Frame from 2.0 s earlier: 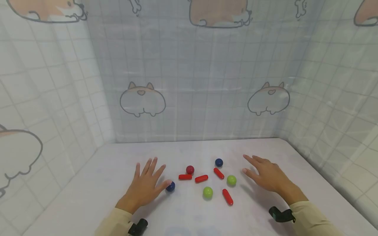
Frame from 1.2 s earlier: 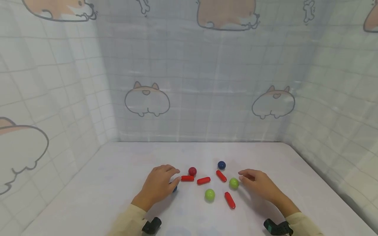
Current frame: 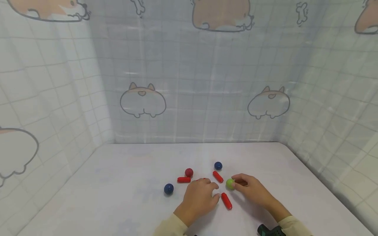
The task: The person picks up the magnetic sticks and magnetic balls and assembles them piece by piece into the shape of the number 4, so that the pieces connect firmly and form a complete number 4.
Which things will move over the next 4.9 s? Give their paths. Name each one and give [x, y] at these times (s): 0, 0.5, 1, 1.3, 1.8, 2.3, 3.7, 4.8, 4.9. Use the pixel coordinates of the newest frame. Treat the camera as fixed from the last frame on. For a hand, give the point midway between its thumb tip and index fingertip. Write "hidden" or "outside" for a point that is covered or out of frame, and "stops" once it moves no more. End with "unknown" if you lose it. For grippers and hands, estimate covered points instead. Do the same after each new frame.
green magnetic ball: [230, 184] [231, 184] [230, 185] [230, 185] [230, 185] [230, 185] [230, 182] [216, 176] [214, 175]
red magnetic stick: [227, 201] [227, 201] [226, 200] [226, 200] [228, 199] [228, 198] [221, 186] [206, 184] [205, 184]
left hand: [214, 193] [220, 201] [223, 203] [224, 204] [225, 203] [225, 201] [218, 186] [202, 181] [202, 181]
right hand: [227, 183] [227, 183] [225, 186] [225, 186] [225, 187] [225, 187] [226, 182] [210, 174] [209, 172]

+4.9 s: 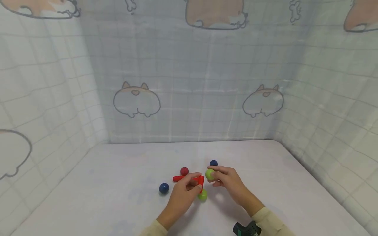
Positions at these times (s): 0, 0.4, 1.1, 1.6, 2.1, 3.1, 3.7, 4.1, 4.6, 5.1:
green magnetic ball: [210, 174] [204, 170] [202, 170] [201, 171] [198, 172] [194, 178] [191, 176] [191, 178] [185, 176] [187, 179]
red magnetic stick: [201, 184] [200, 183] [199, 184] [198, 183] [197, 185] [195, 194] [192, 192] [192, 193] [187, 190] [190, 193]
left hand: [197, 181] [197, 180] [194, 181] [193, 182] [193, 176] [193, 179] [188, 177] [187, 179] [181, 178] [184, 181]
right hand: [204, 171] [200, 168] [196, 168] [195, 169] [193, 171] [190, 176] [199, 174] [200, 183] [201, 184] [199, 190]

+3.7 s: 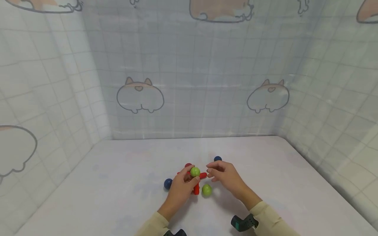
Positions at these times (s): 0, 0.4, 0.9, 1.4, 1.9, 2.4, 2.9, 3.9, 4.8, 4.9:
left hand: [192, 173] [190, 175] [185, 173] [187, 177] stops
right hand: [203, 170] [203, 179] [205, 180] [203, 186] [201, 189] stops

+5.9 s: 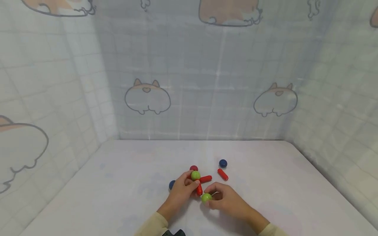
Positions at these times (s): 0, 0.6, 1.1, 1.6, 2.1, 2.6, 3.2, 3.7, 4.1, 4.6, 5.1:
green magnetic ball: [207, 198] [204, 199] [204, 199] [204, 199] [203, 199] [203, 199] [202, 198] [201, 198] stops
left hand: [191, 177] [192, 178] [193, 178] [192, 178] [192, 178] [192, 177] [191, 177] [190, 180] [191, 185] [192, 189] [197, 198]

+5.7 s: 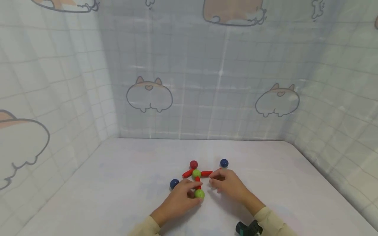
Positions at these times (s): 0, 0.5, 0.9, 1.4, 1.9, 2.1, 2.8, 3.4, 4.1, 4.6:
red magnetic stick: [207, 174] [207, 174] [207, 174] [206, 173] [206, 172] [207, 171] [208, 171] [213, 174] [218, 179] [219, 182]
right hand: [204, 181] [204, 170] [202, 167] [200, 170] [199, 174] [197, 175] [198, 175] [202, 178] [208, 184] [209, 187]

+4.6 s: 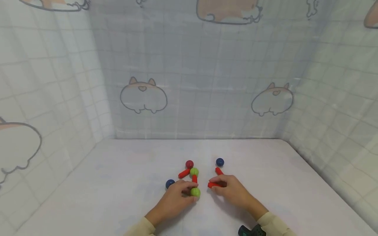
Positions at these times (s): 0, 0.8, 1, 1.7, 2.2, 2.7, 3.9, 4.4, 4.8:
red magnetic stick: [214, 185] [212, 188] [211, 189] [208, 190] [208, 190] [207, 188] [207, 192] stops
right hand: [205, 187] [203, 191] [202, 192] [199, 192] [199, 192] [199, 191] [203, 188] [219, 167] [223, 161]

